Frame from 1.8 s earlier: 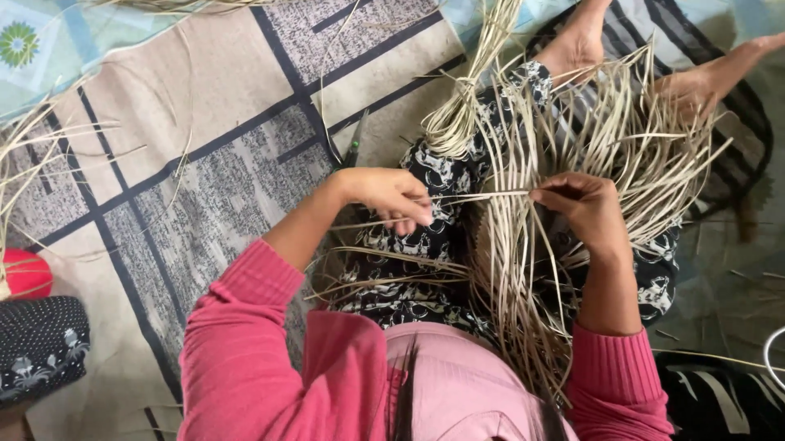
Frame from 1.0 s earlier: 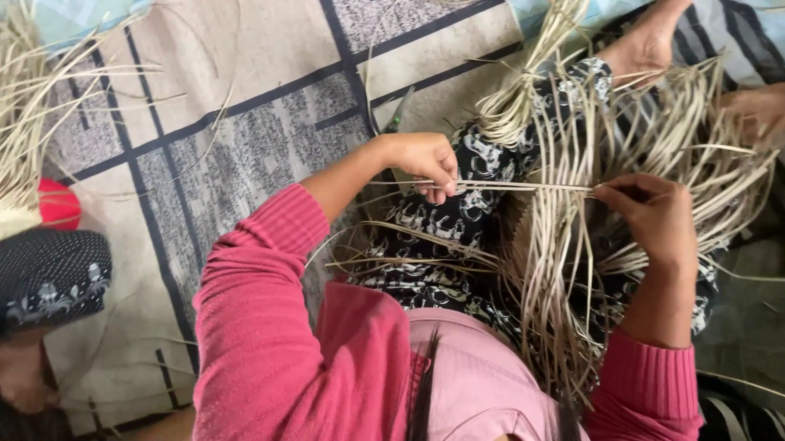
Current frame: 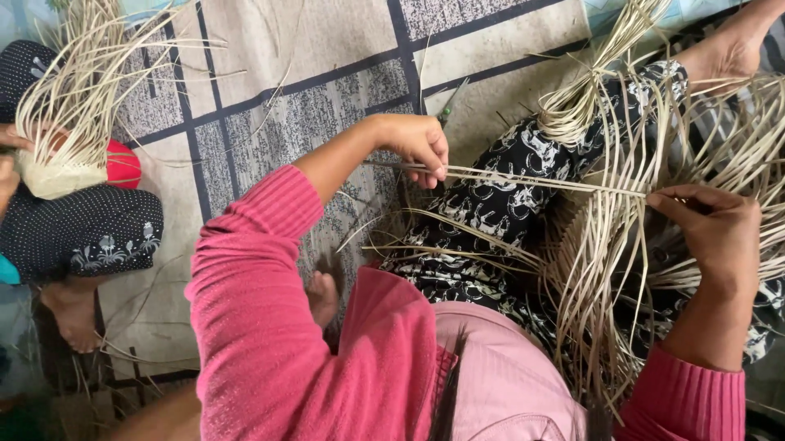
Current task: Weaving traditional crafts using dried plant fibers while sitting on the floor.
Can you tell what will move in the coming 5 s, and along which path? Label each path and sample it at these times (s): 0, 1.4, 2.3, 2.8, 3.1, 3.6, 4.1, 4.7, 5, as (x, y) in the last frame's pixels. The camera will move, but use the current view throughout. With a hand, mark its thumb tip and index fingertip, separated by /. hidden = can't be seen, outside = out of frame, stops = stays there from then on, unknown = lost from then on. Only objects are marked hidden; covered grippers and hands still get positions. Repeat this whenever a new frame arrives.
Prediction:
partly woven fiber basket: (607, 245) (611, 241) (603, 258) (604, 257) (593, 259) stops
thin dried fiber strip: (534, 180) (623, 196) (615, 217) (602, 215) (603, 220) (589, 217) hidden hidden hidden
left hand: (438, 180)/(439, 180) (587, 196)/(575, 193) (576, 216)/(577, 223) (588, 217)/(588, 225) (580, 222)/(581, 230) (576, 220)/(579, 228) (591, 224)/(583, 229) (584, 223)/(583, 230) (582, 220)/(580, 228)
right hand: (658, 201)/(667, 185) (655, 209)/(661, 203) (669, 239)/(681, 229) (625, 224)/(621, 210) (630, 229)/(636, 213) (603, 227)/(600, 218) (605, 220)/(610, 213) (608, 234)/(608, 225) (621, 228)/(614, 221)

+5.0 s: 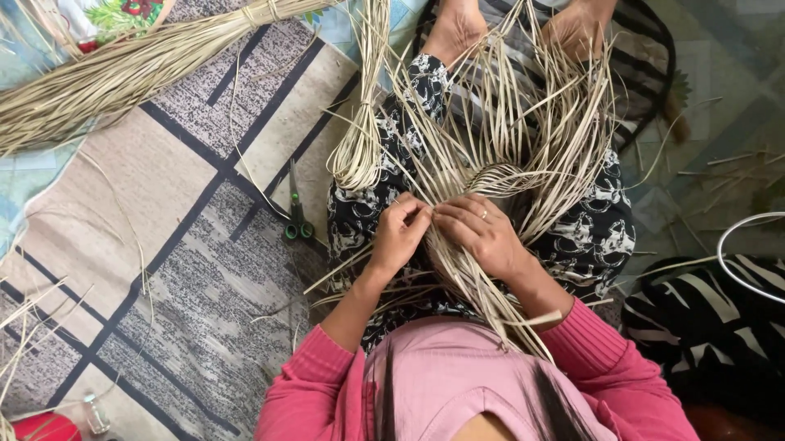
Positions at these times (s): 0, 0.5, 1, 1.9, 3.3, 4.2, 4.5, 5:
left hand: (428, 210)/(432, 215) (433, 213)/(431, 221) (441, 216)/(434, 221) (433, 211)/(432, 216) (447, 214)/(442, 211) (449, 221)/(445, 205) (443, 211)/(446, 216) (443, 209)/(446, 217)
right hand: (440, 224)/(435, 217) (429, 197)/(433, 190) (429, 202)/(429, 197) (433, 209)/(439, 204) (440, 202)/(448, 198) (438, 195)/(447, 194) (447, 196)/(453, 194) (443, 207)/(445, 183)

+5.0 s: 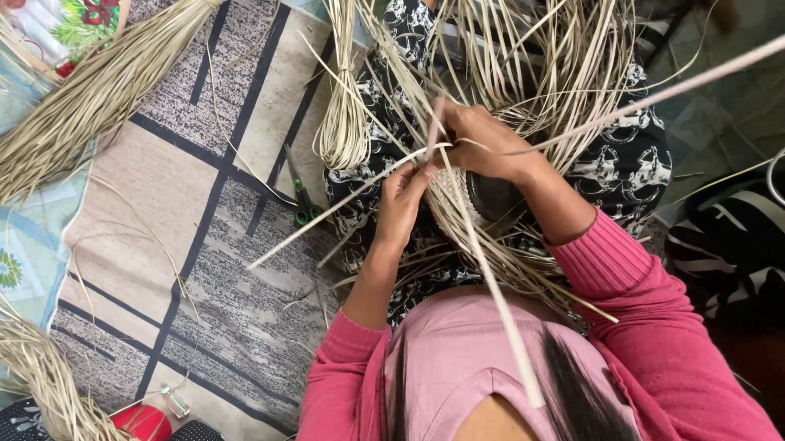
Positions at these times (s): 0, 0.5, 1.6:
left hand: (433, 169)/(439, 176) (433, 170)/(434, 177) (452, 176)/(454, 164)
right hand: (434, 165)/(432, 137) (441, 173)/(438, 164) (426, 134)/(423, 131)

